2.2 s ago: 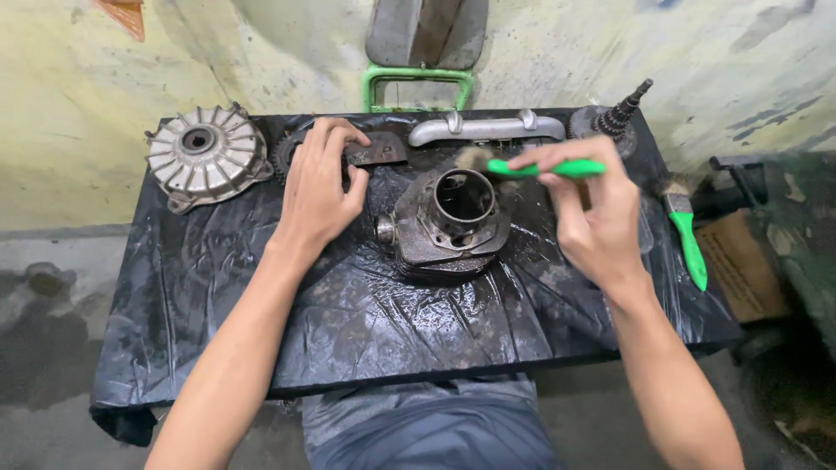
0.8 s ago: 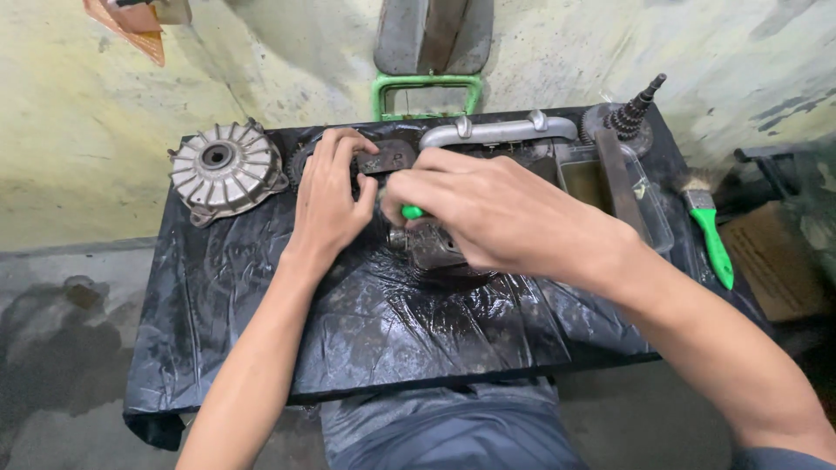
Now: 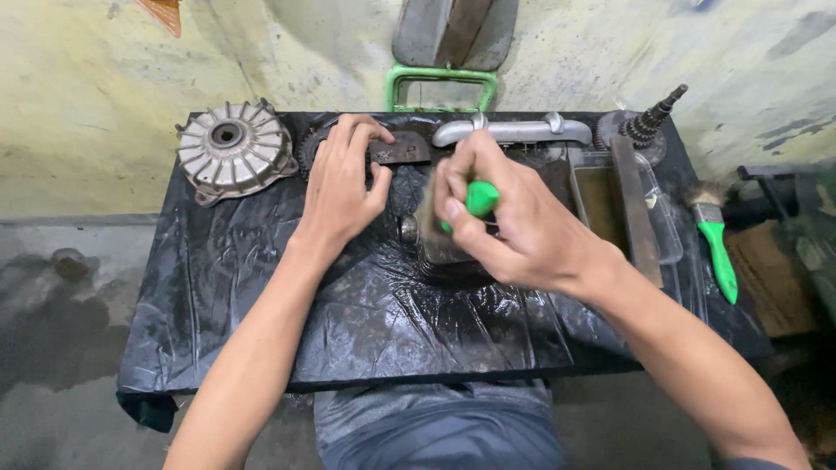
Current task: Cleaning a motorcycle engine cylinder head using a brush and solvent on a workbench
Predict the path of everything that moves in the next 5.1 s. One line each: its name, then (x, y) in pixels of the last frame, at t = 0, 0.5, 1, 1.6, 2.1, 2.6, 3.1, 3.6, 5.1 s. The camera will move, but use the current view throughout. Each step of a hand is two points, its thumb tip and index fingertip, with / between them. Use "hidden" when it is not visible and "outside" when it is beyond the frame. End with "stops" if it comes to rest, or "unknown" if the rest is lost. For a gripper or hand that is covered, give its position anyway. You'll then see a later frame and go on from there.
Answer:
green-handled brush: (466, 205) (466, 196) (458, 200) (462, 229) (482, 238) (498, 242) (546, 264) (537, 275) (536, 265)
right hand: (443, 203)/(462, 202) (454, 203)/(454, 196) (443, 210)/(448, 209) (471, 243)/(458, 231) (501, 245)/(488, 240) (521, 245)/(513, 224) (573, 272)/(566, 266) (564, 287)/(548, 283) (550, 269)/(543, 259)

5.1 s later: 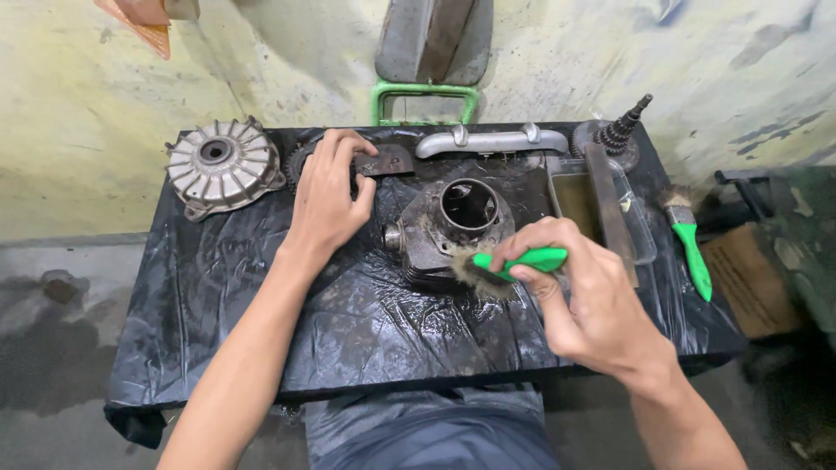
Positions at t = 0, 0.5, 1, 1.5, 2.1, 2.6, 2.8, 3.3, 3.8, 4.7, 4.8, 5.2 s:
green-handled brush: (507, 264) (418, 200) (414, 200) (399, 191) (401, 227) (421, 245) (425, 193) (490, 275) (559, 221) (468, 255) (507, 263) (566, 205)
left hand: (361, 182)/(370, 155) (356, 181)/(367, 154) (331, 167)/(333, 141) (336, 170)/(339, 146) (332, 167)/(337, 142) (337, 169)/(340, 143) stops
right hand: (519, 267)/(514, 258) (422, 186)/(422, 179) (424, 182)/(427, 178) (403, 195)/(396, 187) (453, 232)/(411, 247) (483, 237)/(433, 258) (443, 201)/(414, 202) (524, 280)/(507, 295) (599, 240)/(567, 231) (513, 257)/(478, 258) (544, 269)/(521, 272) (610, 217)/(574, 205)

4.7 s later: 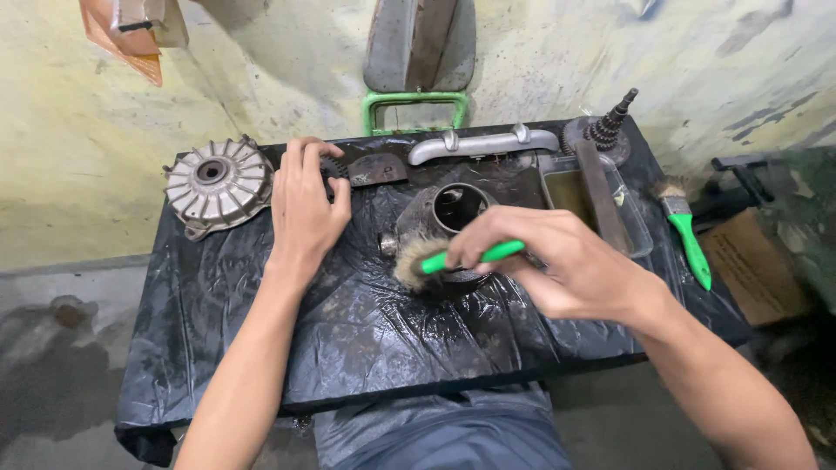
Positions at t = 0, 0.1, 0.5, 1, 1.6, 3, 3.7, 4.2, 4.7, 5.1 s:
green-handled brush: (458, 258) (497, 265) (554, 204) (415, 187) (420, 192) (549, 207) (415, 251) (470, 255) (395, 162) (404, 217)
right hand: (503, 258)/(468, 261) (534, 268)/(511, 273) (598, 214)/(561, 204) (433, 186)/(414, 186) (441, 189)/(423, 178) (563, 208)/(557, 200) (445, 252)/(423, 261) (486, 258)/(471, 248) (394, 164)/(391, 154) (403, 211)/(400, 203)

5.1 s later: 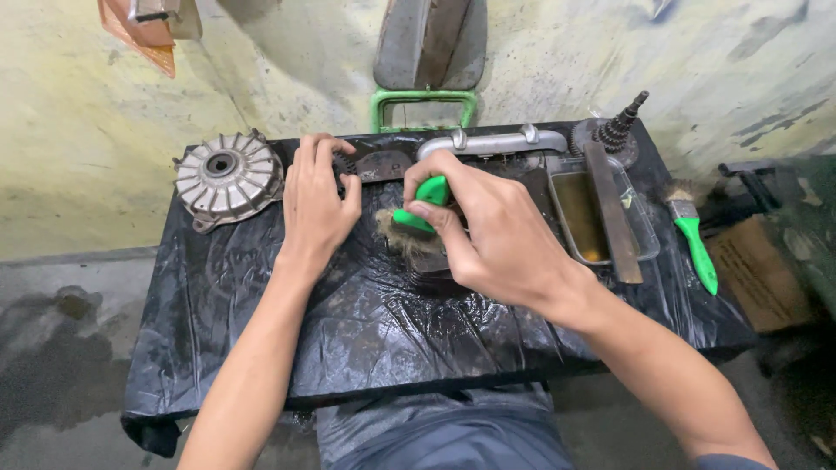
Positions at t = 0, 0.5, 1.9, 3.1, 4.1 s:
green-handled brush: (417, 211) (470, 146) (530, 286) (531, 286) (534, 210)
right hand: (416, 206)/(414, 198) (470, 139)/(464, 130) (563, 308)/(535, 309) (577, 309)/(541, 324) (556, 220)/(538, 233)

